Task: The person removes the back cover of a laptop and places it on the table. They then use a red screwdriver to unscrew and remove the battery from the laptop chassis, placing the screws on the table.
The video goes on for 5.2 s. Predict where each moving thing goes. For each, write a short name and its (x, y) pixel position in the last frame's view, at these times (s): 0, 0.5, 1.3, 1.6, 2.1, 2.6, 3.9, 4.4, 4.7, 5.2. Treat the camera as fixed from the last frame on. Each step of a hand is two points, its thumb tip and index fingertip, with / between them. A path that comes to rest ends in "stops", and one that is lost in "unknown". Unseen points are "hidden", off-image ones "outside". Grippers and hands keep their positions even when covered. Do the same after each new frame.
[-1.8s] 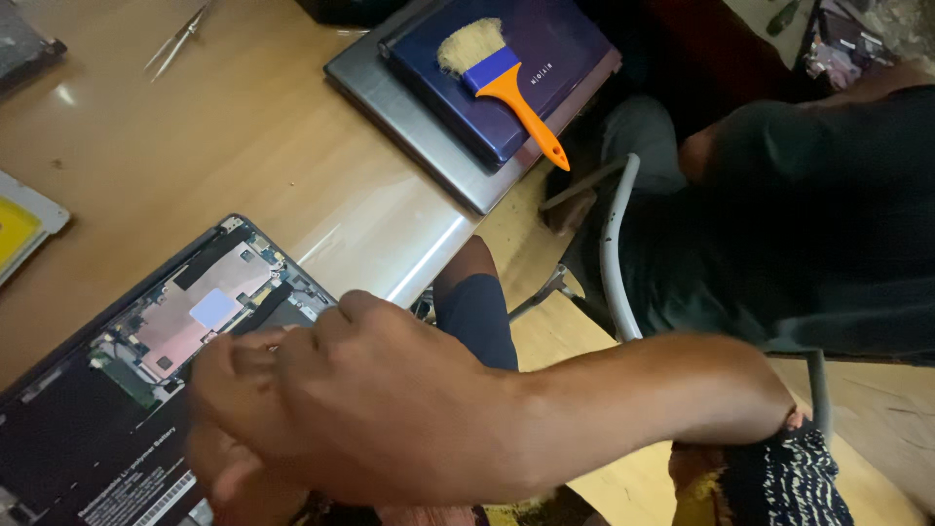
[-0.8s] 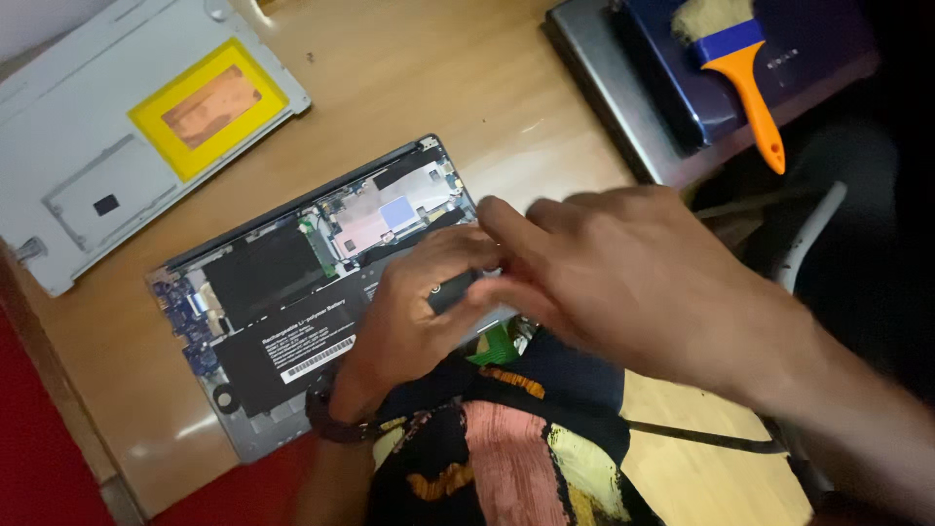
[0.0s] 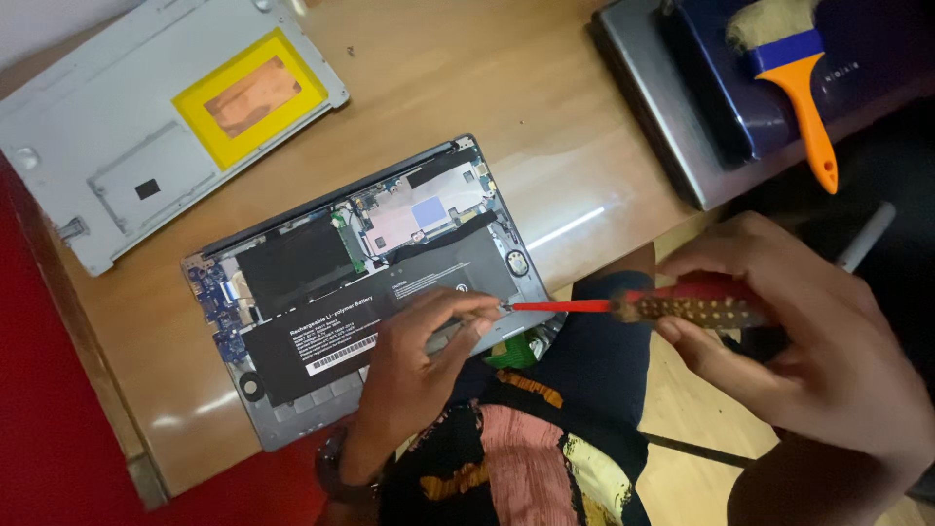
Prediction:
red screwdriver: (643, 307) (690, 314) (693, 351) (692, 354) (695, 358) (707, 352) (570, 217) (509, 212) (528, 200) (508, 213)
tiny screw: (504, 305) (519, 288) (508, 120) (515, 112) (527, 98) (539, 83) stops
left hand: (482, 326)/(499, 309) (511, 293)/(514, 293) (480, 126)/(494, 137) (504, 126)/(510, 137) (524, 87)/(533, 103) (390, 139)/(399, 135) (482, 341)/(464, 271) (484, 342)/(465, 271) (483, 342)/(463, 274) (484, 254)/(514, 197)
right hand: (664, 337)/(665, 281) (713, 342)/(740, 295) (715, 380)/(734, 348) (712, 383)/(735, 349) (716, 386)/(738, 356) (752, 379)/(777, 348) (592, 230)/(619, 191) (501, 228)/(522, 212) (507, 241)/(547, 149) (476, 276)/(505, 177)

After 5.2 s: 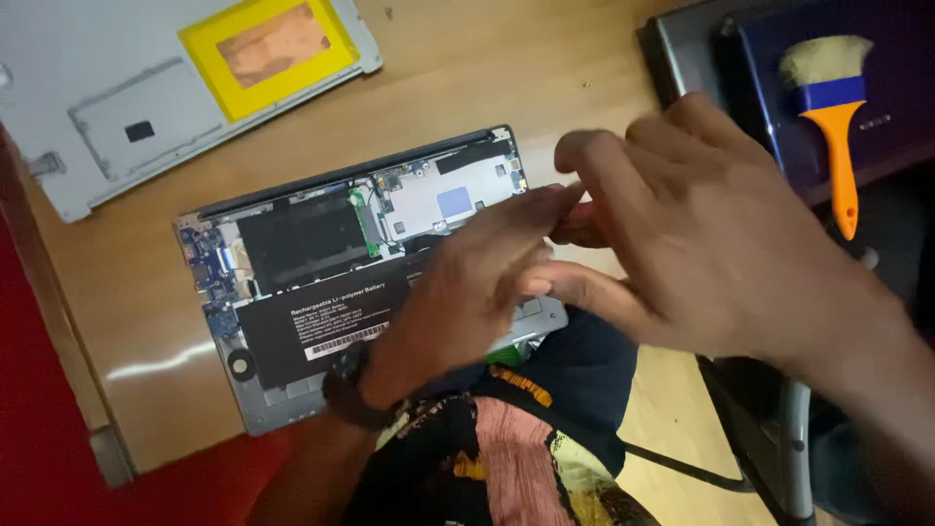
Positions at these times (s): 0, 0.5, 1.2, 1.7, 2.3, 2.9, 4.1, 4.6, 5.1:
red screwdriver: (579, 226) (565, 240) hidden hidden hidden (584, 229) (627, 219) (693, 223) (724, 230)
tiny screw: hidden hidden hidden hidden hidden hidden hidden (562, 261) (530, 250)
left hand: (546, 266)/(574, 206) (584, 260)/(599, 200) (592, 235)/(570, 214) (562, 240)/(558, 214) (560, 247)/(550, 193) (589, 245)/(578, 193) (575, 238)/(573, 203) (502, 245)/(520, 240) (527, 258)/(530, 256)
right hand: (538, 290)/(575, 186) (566, 270)/(575, 206) (546, 214)/(597, 162) (526, 251)/(578, 192) (527, 230)/(586, 196) (583, 251)/(597, 215) (600, 244)/(616, 222) (720, 233)/(706, 205) (763, 239)/(755, 205)

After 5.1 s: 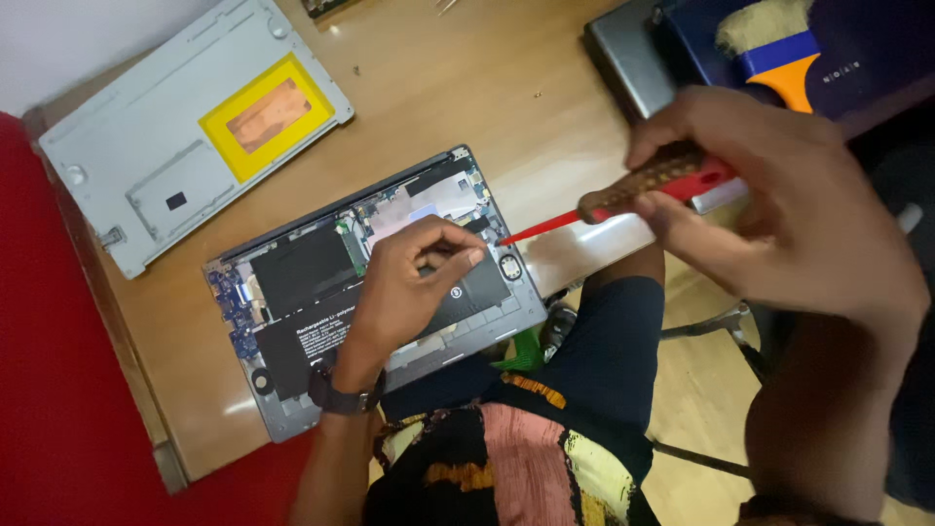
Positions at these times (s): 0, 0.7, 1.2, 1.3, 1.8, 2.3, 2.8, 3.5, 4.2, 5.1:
red screwdriver: (614, 202) (698, 325) (692, 326) (688, 325) (683, 328) (672, 323) (651, 273) (462, 312) (411, 316) (272, 335)
left hand: (481, 257)/(485, 256) (490, 111)/(504, 119) (496, 101)/(500, 113) (498, 101)/(506, 112) (503, 101)/(511, 113) (184, 309)/(176, 292) (340, 432)/(220, 373) (348, 423)/(254, 365) (363, 423)/(275, 364) (368, 424)/(278, 363)
right hand: (642, 204)/(640, 175) (727, 341)/(730, 322) (724, 343)/(725, 329) (723, 343)/(726, 329) (722, 349)/(731, 328) (753, 322)/(742, 309) (703, 281)/(696, 278) (482, 320)/(508, 267) (447, 362)/(426, 291) (263, 358)/(290, 318)

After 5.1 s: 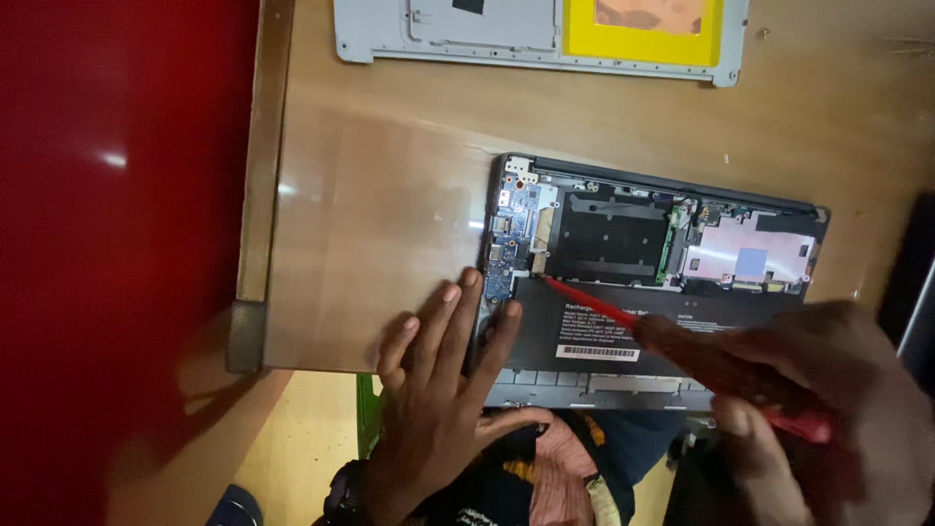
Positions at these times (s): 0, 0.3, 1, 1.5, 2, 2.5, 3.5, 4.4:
red screwdriver: (679, 345) (672, 312) (676, 316) (637, 367) hidden hidden hidden hidden
left hand: (558, 428)/(515, 314) (560, 427)/(515, 313) (613, 372)/(656, 282) (666, 371)/(667, 293) (701, 366)/(703, 263) (662, 349)/(652, 294) (671, 358)/(637, 325) (673, 370)/(665, 300)
right hand: (726, 400)/(705, 336) (686, 377)/(746, 276) (647, 340)/(680, 286) (625, 362)/(660, 313) (679, 321)/(699, 283) (616, 372)/(716, 258) (652, 362)/(707, 295) (679, 428)/(718, 373)

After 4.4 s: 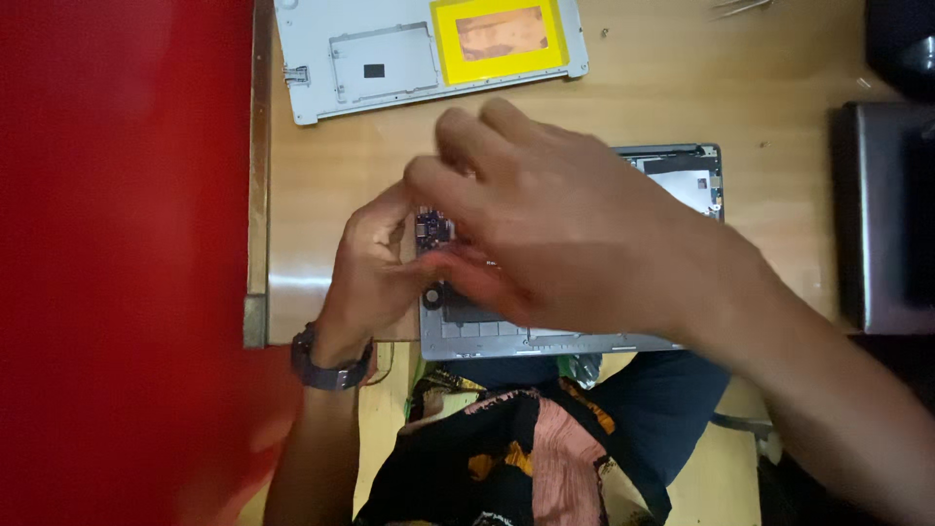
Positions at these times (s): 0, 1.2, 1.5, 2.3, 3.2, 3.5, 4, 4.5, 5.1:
red screwdriver: hidden (507, 233) (674, 304) (737, 382) (824, 422) (808, 363) (783, 286) (765, 278) (760, 260)
black laptop battery: (467, 307) (467, 307) (467, 307) (467, 307) (467, 307) (467, 307) (467, 307) (467, 307) (606, 269)
tiny screw: hidden (474, 250) (493, 297) hidden hidden hidden hidden hidden hidden
left hand: (469, 244)/(460, 202) (445, 230)/(459, 193) (478, 311)/(489, 295) (603, 209)/(602, 223) (736, 121)/(748, 132) (595, 129)/(595, 130) (424, 276)/(407, 236) (527, 328)/(559, 239) (540, 332)/(571, 234)
right hand: (445, 263)/(437, 210) (573, 250)/(548, 225) (732, 342)/(738, 282) (785, 421)/(801, 396) (869, 470)/(881, 448) (831, 415)/(860, 405) (802, 331)/(834, 323) (784, 320)/(811, 310) (780, 304)/(800, 289)

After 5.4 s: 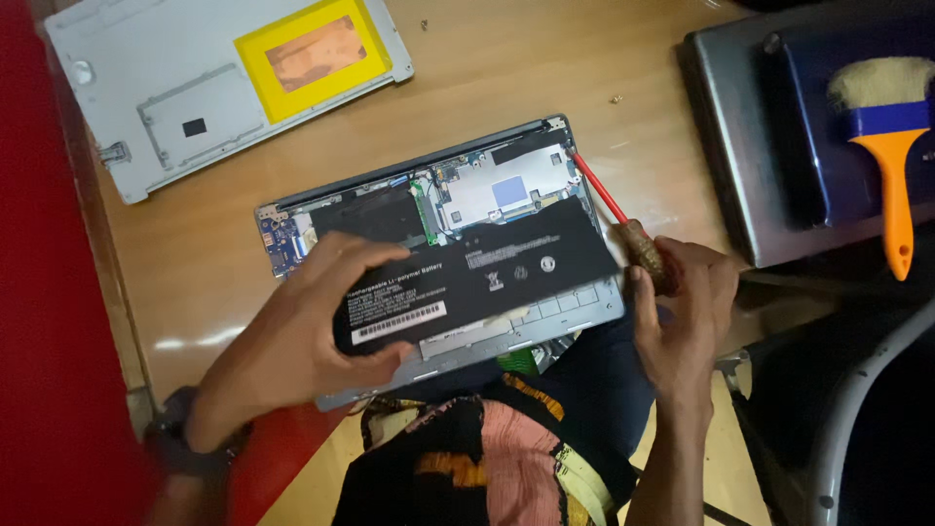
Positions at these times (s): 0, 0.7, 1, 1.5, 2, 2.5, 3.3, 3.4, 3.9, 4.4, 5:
red screwdriver: (625, 226) (632, 234) (634, 230) (600, 174) stops
black laptop battery: (470, 278) (463, 231) (467, 223) (496, 273) (491, 327) (478, 332) (469, 317) (470, 317) (474, 314) (473, 310) (457, 307)
left hand: (410, 358)/(406, 260) (371, 295)/(406, 251) (371, 291)/(425, 247) (402, 359)/(432, 250) (412, 401)/(436, 301) (412, 398)/(445, 293) (412, 373)/(432, 287) (413, 368)/(433, 286) (412, 359)/(436, 287) (420, 353)/(443, 289) (496, 225)/(513, 191)
right hand: (641, 276)/(657, 250) (645, 282)/(662, 250) (641, 276)/(658, 239) (612, 248)/(618, 227) (614, 239)/(578, 215) (602, 271)/(550, 224) (586, 281)/(556, 238) (586, 279)/(559, 237) (580, 261)/(557, 230) (586, 273)/(557, 240) (553, 220)/(549, 210)

